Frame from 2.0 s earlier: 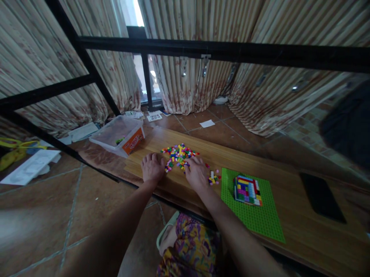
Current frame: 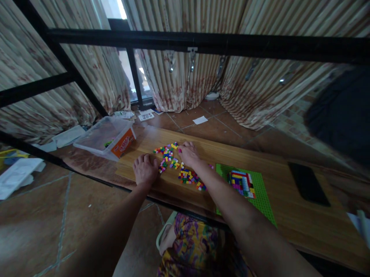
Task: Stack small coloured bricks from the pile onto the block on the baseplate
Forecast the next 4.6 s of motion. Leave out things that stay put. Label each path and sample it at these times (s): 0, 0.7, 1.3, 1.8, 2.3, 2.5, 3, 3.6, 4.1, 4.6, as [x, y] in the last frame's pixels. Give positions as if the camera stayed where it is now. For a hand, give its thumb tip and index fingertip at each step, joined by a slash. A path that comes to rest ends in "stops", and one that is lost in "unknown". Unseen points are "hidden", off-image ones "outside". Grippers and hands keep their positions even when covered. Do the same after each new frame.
pink brick: [180, 151] [217, 183] [264, 224] outside outside outside [294, 254] [263, 180] [252, 177] [253, 177]
left hand: [155, 161]/[150, 157] [182, 175]/[179, 173] [268, 228]/[263, 230] outside outside outside [191, 184]/[189, 193] [200, 159]/[193, 160] stops
right hand: [179, 153]/[178, 152] [219, 187]/[214, 178] [272, 231]/[259, 212] outside outside outside [298, 258]/[284, 241] [261, 177]/[259, 178] [250, 172]/[248, 178] [254, 171]/[246, 175]

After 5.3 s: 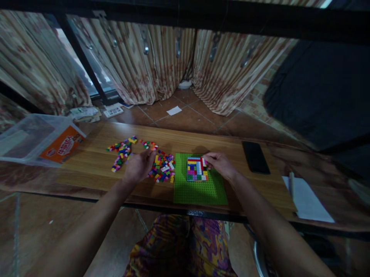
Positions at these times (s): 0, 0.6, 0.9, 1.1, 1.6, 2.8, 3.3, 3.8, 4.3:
left hand: [154, 153]/[153, 159] [182, 170]/[181, 164] [190, 173]/[191, 163] [193, 172]/[193, 160] [154, 190]/[158, 180] [128, 147]/[131, 144] [124, 134]/[127, 133] [140, 141]/[149, 142] [132, 142]/[141, 143]
right hand: [201, 157]/[201, 162] [205, 156]/[201, 161] [203, 162]/[201, 161] [208, 162]/[205, 161] [218, 175]/[218, 169] [138, 162]/[149, 150] [161, 161]/[166, 151] [145, 150]/[144, 145] [154, 150]/[151, 148]

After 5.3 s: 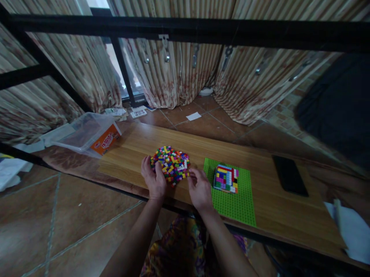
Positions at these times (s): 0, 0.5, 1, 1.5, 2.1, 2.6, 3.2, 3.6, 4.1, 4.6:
white brick: [182, 168] [182, 168] [182, 168] [182, 168] [182, 167] [186, 169] [188, 172] [222, 172] [224, 174] [222, 170]
left hand: [159, 165]/[152, 157] [174, 186]/[164, 163] [172, 180]/[164, 160] [135, 154]/[131, 150] [136, 155]/[134, 152] stops
right hand: [191, 177]/[188, 170] [199, 184]/[196, 179] [200, 184]/[196, 181] [200, 187]/[196, 183] [186, 170]/[181, 169] [186, 171]/[184, 172] [194, 173]/[191, 175] [226, 174]/[223, 176] [229, 173]/[227, 172] [222, 167]/[226, 163]

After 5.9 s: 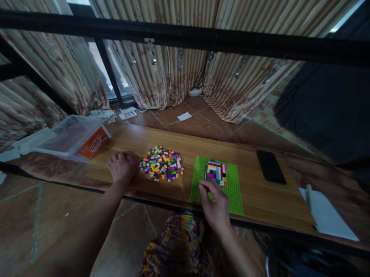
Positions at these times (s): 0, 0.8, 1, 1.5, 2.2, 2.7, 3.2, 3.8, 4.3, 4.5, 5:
long white brick: [179, 163] [178, 162] [178, 164] [193, 170] [234, 184] [228, 183] [226, 182] [223, 181] stops
right hand: [203, 186]/[198, 183] [180, 163]/[178, 162] [180, 165]/[178, 162] [194, 173]/[191, 166] [237, 184]/[237, 181] [234, 185]/[234, 182] [229, 184]/[229, 183] [224, 181]/[222, 180] [226, 181]/[225, 181] [224, 181]/[223, 180] [224, 181]/[222, 180]

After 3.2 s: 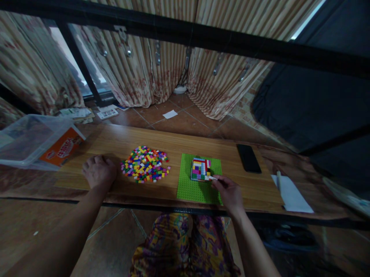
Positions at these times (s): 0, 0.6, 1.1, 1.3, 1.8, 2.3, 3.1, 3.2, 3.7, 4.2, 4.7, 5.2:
small orange brick: hidden hidden hidden hidden hidden hidden hidden hidden [167, 173] [177, 176] [216, 172] [209, 167]
right hand: [213, 179]/[213, 178] [209, 176]/[207, 176] [210, 176]/[209, 176] [208, 176]/[207, 176] [208, 176]/[206, 176] [208, 176]/[205, 177] [180, 194]/[175, 193] [177, 189]/[172, 188] [170, 174]/[164, 173] [177, 177]/[175, 176] [216, 172]/[217, 171] [209, 165]/[210, 166]

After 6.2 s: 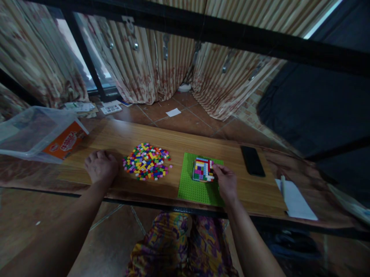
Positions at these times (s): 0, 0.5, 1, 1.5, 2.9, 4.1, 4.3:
small dark brick: hidden hidden hidden hidden [170, 171] [219, 172] [212, 169]
right hand: [213, 165]/[213, 166] [218, 165]/[216, 168] [183, 184]/[180, 183] [161, 179]/[157, 178] [175, 173]/[167, 172] [219, 173]/[215, 172] [215, 170]/[211, 170]

